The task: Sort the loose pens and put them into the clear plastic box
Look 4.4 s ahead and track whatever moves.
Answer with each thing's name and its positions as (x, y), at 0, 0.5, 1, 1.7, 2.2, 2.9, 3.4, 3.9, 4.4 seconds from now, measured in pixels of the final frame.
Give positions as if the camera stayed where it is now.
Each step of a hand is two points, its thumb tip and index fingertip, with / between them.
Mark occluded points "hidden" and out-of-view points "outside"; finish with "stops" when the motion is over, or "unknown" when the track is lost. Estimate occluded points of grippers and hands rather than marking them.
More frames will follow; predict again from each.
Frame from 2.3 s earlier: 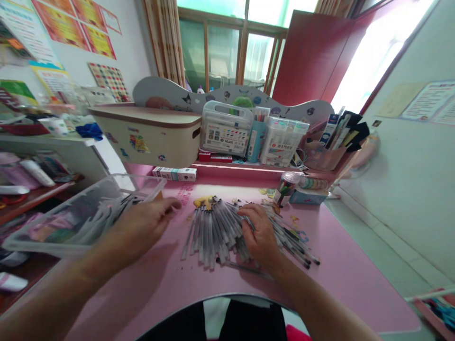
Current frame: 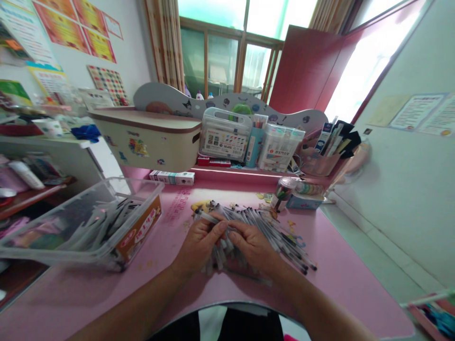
translucent grey gel pen: (217, 223) (228, 231) (231, 205) (215, 217) stops
left hand: (226, 219)/(225, 228) (219, 227)/(227, 227) unknown
right hand: (228, 233)/(219, 233) (235, 224)/(237, 244) (237, 217)/(238, 233) (237, 217)/(240, 239) (236, 219)/(237, 229) (235, 223)/(236, 225) (238, 217)/(235, 230) (235, 220)/(238, 233) (238, 231)/(237, 227)

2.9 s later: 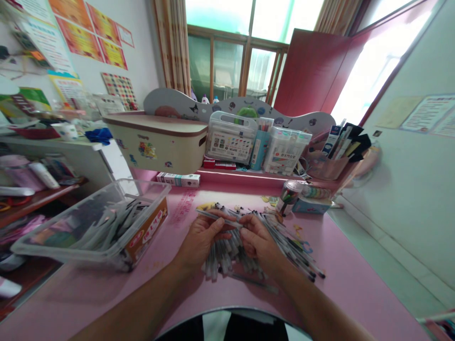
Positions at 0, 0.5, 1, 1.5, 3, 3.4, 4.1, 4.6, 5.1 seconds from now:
translucent grey gel pen: (220, 220) (221, 220) (220, 220) (220, 220) (231, 253) (231, 250) (194, 199) (212, 195) (213, 197)
left hand: (228, 218)/(226, 218) (228, 219)/(228, 219) (227, 218)/(226, 219) (224, 215)/(224, 217) (232, 234)/(238, 232) (234, 236)/(239, 230) (206, 204)/(208, 200) (218, 199)/(215, 198) (219, 206)/(217, 201)
right hand: (240, 226)/(241, 229) (243, 221)/(240, 234) (240, 223)/(243, 237) (243, 235)/(242, 230) (237, 237)/(227, 229) (242, 228)/(234, 229) (249, 224)/(242, 222) stops

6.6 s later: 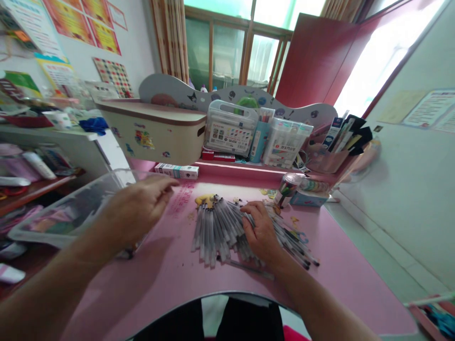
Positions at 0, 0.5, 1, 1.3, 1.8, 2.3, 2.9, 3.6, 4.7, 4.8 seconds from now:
translucent grey gel pen: (196, 234) (193, 230) (200, 201) (227, 205) (226, 210) (224, 211) (216, 236) (218, 209) stops
left hand: (171, 189)/(177, 184) (193, 224)/(193, 218) (201, 210)/(202, 201) (241, 214)/(239, 211) (233, 210)/(235, 215) (234, 212)/(235, 217) (234, 222)/(236, 216) (228, 204)/(233, 209) stops
right hand: (246, 218)/(239, 213) (244, 219)/(237, 215) (244, 219)/(237, 214) (239, 220)/(230, 215) (237, 222)/(229, 228) (234, 221)/(225, 229) (247, 207)/(247, 224) (239, 217)/(241, 217) (238, 214)/(240, 225) (238, 217)/(239, 217)

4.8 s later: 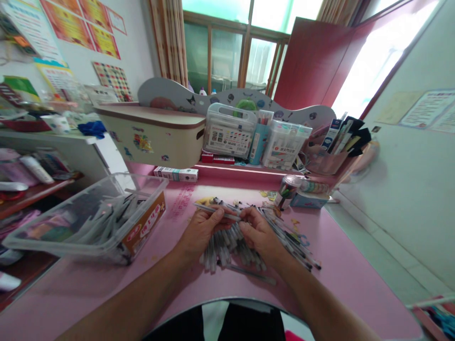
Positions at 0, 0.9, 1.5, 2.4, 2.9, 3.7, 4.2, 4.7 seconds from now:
translucent grey gel pen: (219, 213) (212, 208) (214, 209) (230, 239) (225, 235) hidden hidden hidden
left hand: (228, 209)/(233, 214) (219, 201)/(224, 209) (194, 196)/(201, 192) (235, 228)/(239, 227) (231, 228)/(234, 220) unknown
right hand: (238, 221)/(239, 221) (239, 224)/(241, 223) (241, 222)/(248, 228) (239, 232)/(230, 230) (241, 229)/(234, 223) stops

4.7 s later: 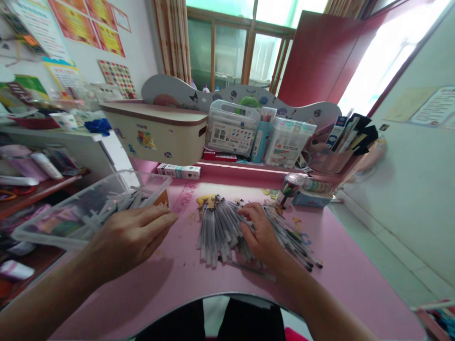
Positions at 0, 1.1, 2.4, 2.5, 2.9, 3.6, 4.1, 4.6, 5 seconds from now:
translucent grey gel pen: (200, 234) (200, 232) (220, 216) (220, 216) (220, 217) (220, 214) (228, 209) (233, 209) (219, 212)
left hand: (170, 228)/(176, 221) (200, 235)/(204, 217) (239, 218)/(237, 225) (240, 218)/(237, 226) (239, 220)/(238, 226) (237, 218)/(235, 224) (229, 220)/(236, 215) (229, 218)/(230, 195) (229, 210)/(228, 213)
right hand: (244, 224)/(236, 216) (240, 227)/(233, 220) (235, 224)/(233, 236) (235, 225)/(233, 237) (234, 225)/(233, 235) (233, 225)/(230, 231) (229, 228)/(232, 242) (234, 227)/(235, 229) (242, 212)/(240, 227)

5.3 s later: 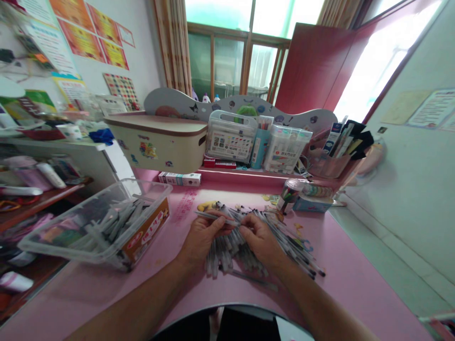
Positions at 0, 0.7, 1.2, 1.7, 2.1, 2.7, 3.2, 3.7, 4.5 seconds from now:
translucent grey gel pen: (218, 219) (217, 220) (218, 220) (212, 216) (212, 215) (213, 222) (225, 244) (224, 248) (138, 184)
left hand: (228, 217)/(226, 219) (229, 220)/(228, 219) (229, 221)/(229, 220) (220, 212)/(219, 213) (219, 209)/(219, 214) (221, 215)/(221, 213) (232, 229)/(238, 226) (231, 228)/(235, 225) (136, 194)/(145, 191)
right hand: (238, 226)/(242, 230) (239, 225)/(241, 231) (242, 222)/(240, 230) (240, 231)/(244, 229) (235, 231)/(238, 239) (238, 228)/(233, 232) (244, 229)/(236, 219) (247, 227)/(239, 216) (246, 227)/(241, 216)

